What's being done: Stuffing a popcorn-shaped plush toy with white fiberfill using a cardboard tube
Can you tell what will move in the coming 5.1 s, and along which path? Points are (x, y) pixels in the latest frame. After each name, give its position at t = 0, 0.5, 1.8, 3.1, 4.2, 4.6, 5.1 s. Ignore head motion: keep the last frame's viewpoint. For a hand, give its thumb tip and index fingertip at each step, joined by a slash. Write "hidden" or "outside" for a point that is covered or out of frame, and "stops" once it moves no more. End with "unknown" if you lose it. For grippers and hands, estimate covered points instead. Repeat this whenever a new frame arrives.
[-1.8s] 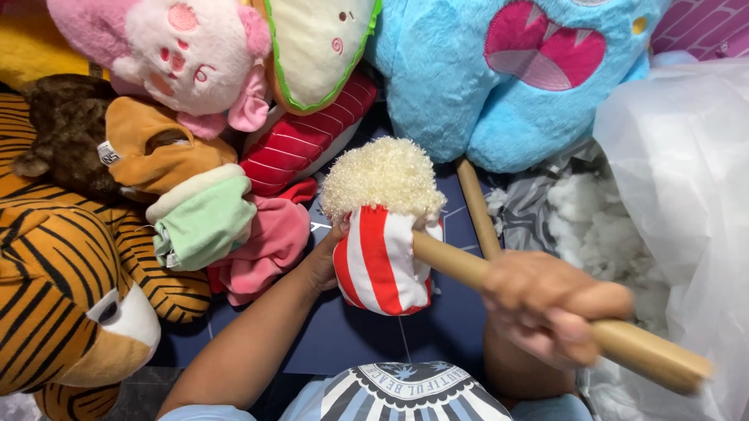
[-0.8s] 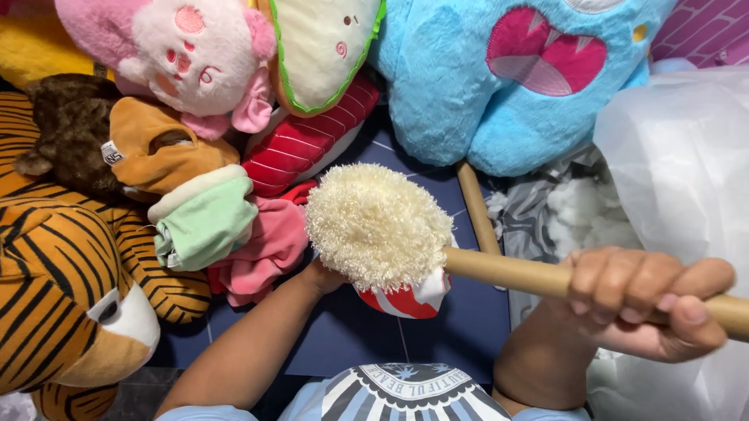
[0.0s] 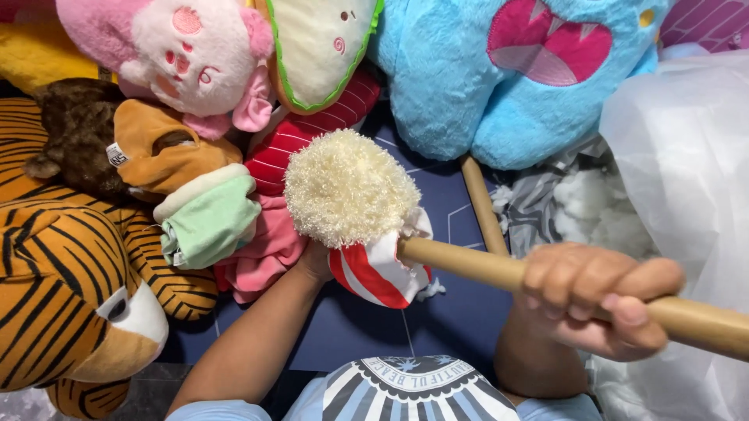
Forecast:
red and white striped popcorn plush toy: (360, 220) (378, 231) (330, 218) (375, 217) (377, 211) (399, 220) (377, 244)
brown cardboard tube: (573, 290) (569, 322) (420, 193) (432, 207) stops
left hand: (333, 266)/(341, 237) (329, 263)/(338, 237) (315, 243)/(329, 227) (340, 207)/(360, 198) (351, 200)/(378, 201) (406, 256)/(390, 232) (402, 295)/(394, 247)
right hand: (596, 298)/(600, 301) (606, 344)/(604, 339) (418, 206)/(417, 161) (409, 242)/(397, 210) (437, 226)/(430, 217) (433, 223)/(414, 214) (392, 266)/(376, 260)

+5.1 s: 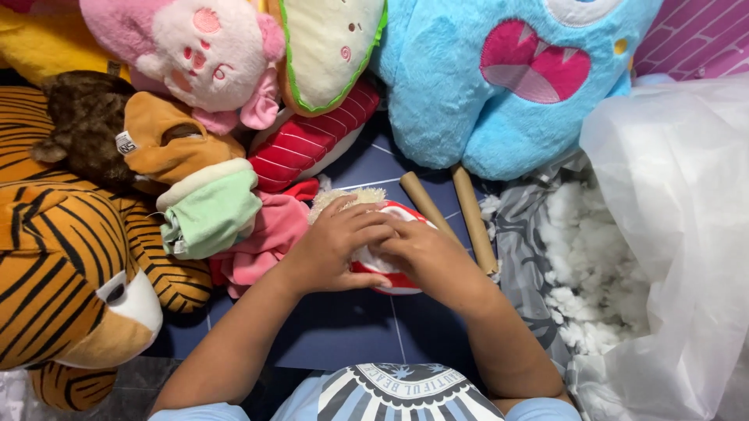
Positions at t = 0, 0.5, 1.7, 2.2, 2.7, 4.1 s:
red and white striped popcorn plush toy: (374, 234) (369, 231) (379, 236) (379, 236) (382, 236) (401, 243)
brown cardboard tube: (431, 210) (431, 210) (419, 193) (464, 200) (515, 256) (534, 257)
left hand: (398, 282)/(391, 236) (391, 259)/(386, 235) unknown
right hand: (388, 256)/(373, 250) (394, 242)/(391, 235) (410, 209)/(422, 181) (456, 188)/(462, 140) (641, 284)/(645, 288) (603, 252)/(620, 238)

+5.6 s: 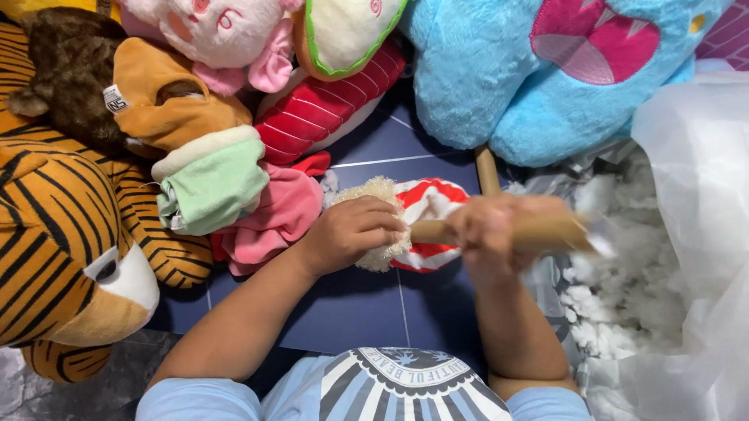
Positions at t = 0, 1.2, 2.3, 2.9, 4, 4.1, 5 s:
brown cardboard tube: (501, 233) (514, 236) (543, 262) (504, 231) (558, 260) (473, 198) (483, 207)
left hand: (396, 229)/(393, 239) (386, 234)/(377, 216) (393, 245)/(391, 225) (393, 245)/(388, 224) (398, 249)/(386, 230) (400, 251)/(388, 232) (388, 247)/(386, 227)
right hand: (499, 220)/(542, 224) (497, 235)/(530, 226) (539, 263)/(613, 249) (501, 227)/(543, 213) (554, 243)/(591, 235) (461, 184)/(476, 184) (470, 193)/(493, 197)

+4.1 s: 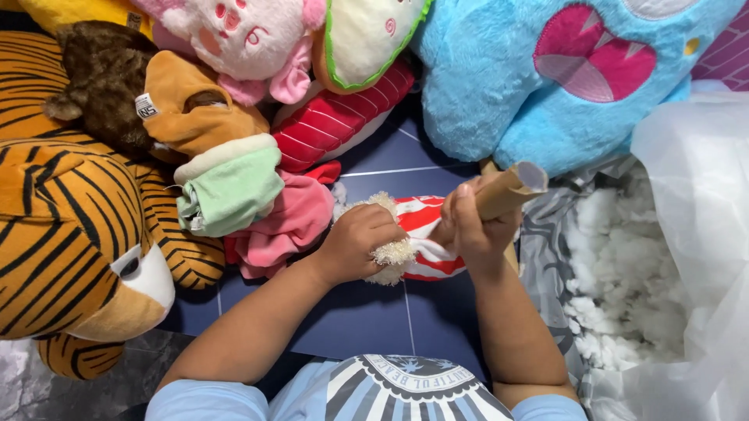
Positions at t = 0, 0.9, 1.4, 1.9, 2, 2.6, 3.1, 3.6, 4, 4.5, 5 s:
brown cardboard tube: (483, 206) (493, 214) (516, 226) (562, 246) (544, 249) (516, 245) (570, 284) (546, 238) (559, 229) (503, 226) (520, 257)
right hand: (472, 192)/(486, 192) (480, 200)/(503, 203) (476, 200)/(479, 209) (564, 214)/(559, 224) (549, 235)/(548, 241) (490, 223)/(522, 228) (528, 249)/(590, 258) (548, 219)/(584, 216) (573, 206)/(564, 215) (495, 209)/(508, 218) (490, 224)/(512, 232)

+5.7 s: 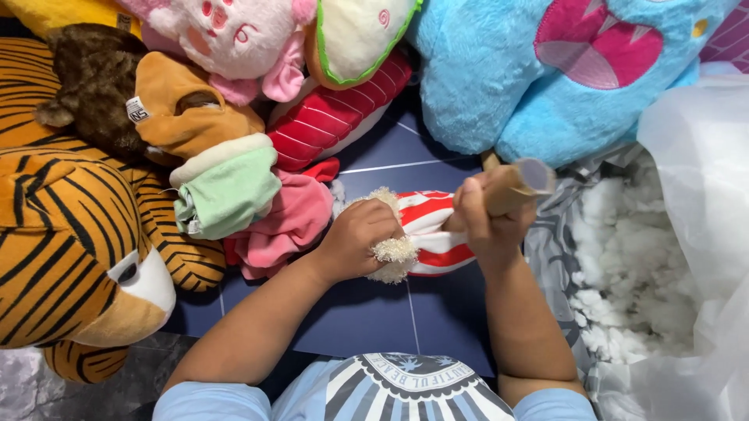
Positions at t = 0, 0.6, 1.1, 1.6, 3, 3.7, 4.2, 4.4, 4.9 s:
brown cardboard tube: (491, 199) (593, 252) (513, 238) (515, 223) (571, 238) (536, 268) (572, 279) (504, 228) (554, 258)
left hand: (411, 251)/(393, 239) (410, 248)/(388, 235) (410, 247)/(388, 232) (407, 248)/(385, 229) (411, 252)/(389, 236) (410, 255)/(388, 236) (406, 265)/(391, 235) (408, 254)/(387, 235) (406, 256)/(386, 233)
right hand: (472, 187)/(487, 188) (606, 223)/(614, 215) (511, 211)/(520, 220) (507, 204)/(521, 208) (579, 209)/(573, 218) (502, 231)/(528, 242) (556, 253)/(589, 263) (491, 211)/(514, 216) (547, 233)/(576, 236)

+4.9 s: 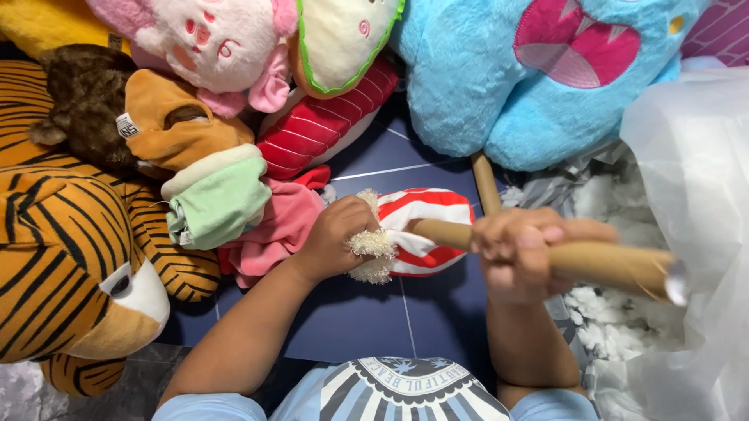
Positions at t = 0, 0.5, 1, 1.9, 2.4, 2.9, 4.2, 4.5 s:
brown cardboard tube: (535, 251) (537, 270) (514, 238) (471, 226) (501, 243) (534, 259) (588, 259) (598, 296)
left hand: (394, 257)/(373, 235) (394, 261)/(381, 239) (398, 262)/(378, 239) (398, 257)/(378, 238) (391, 260)/(375, 235) (396, 254)/(374, 237) (391, 255)/(398, 243) (390, 260)/(398, 259)
right hand: (527, 227)/(554, 228) (504, 237)/(536, 245) (514, 219)/(536, 221) (456, 205)/(476, 213) (478, 226)/(502, 231) (513, 227)/(540, 243) (610, 243)/(638, 253) (649, 307)/(656, 322)

